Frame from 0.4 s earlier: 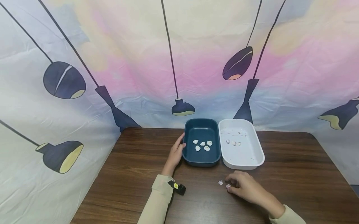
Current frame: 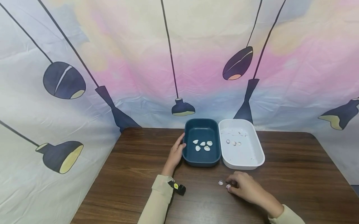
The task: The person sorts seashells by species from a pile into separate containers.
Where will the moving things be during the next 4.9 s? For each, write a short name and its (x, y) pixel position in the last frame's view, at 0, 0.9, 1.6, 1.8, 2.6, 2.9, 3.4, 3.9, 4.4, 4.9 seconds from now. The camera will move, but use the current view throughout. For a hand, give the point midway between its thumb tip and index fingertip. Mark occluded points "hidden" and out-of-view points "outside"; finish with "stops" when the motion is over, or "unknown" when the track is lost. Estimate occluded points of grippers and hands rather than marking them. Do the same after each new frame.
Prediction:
small purple seashell: (228, 186) (228, 184) (227, 179) (228, 177) (230, 168) (231, 164) (232, 157) (230, 154) (230, 150) (229, 148)
right hand: (222, 187) (222, 187) (222, 181) (223, 180) (226, 171) (227, 165) (228, 159) (227, 155) (226, 153) (226, 150)

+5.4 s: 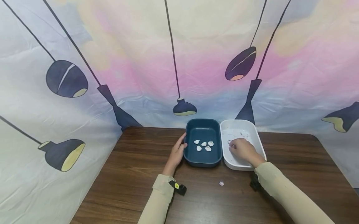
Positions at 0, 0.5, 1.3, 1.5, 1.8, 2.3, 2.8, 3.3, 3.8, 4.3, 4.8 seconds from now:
small purple seashell: (222, 183) (222, 183) (222, 183) (222, 183) (222, 183) (222, 183) (222, 183) (221, 183) (220, 182) (221, 180) (223, 175)
right hand: (226, 148) (226, 146) (220, 154) (219, 159) (218, 165) (216, 180) (216, 184) (216, 186) (217, 185) (218, 182) (219, 177)

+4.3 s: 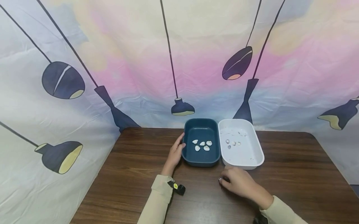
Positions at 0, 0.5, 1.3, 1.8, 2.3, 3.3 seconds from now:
small purple seashell: (220, 179) (221, 175) (230, 162) (233, 155) (234, 152) hidden
right hand: (217, 181) (217, 177) (226, 163) (230, 157) (230, 153) (232, 150)

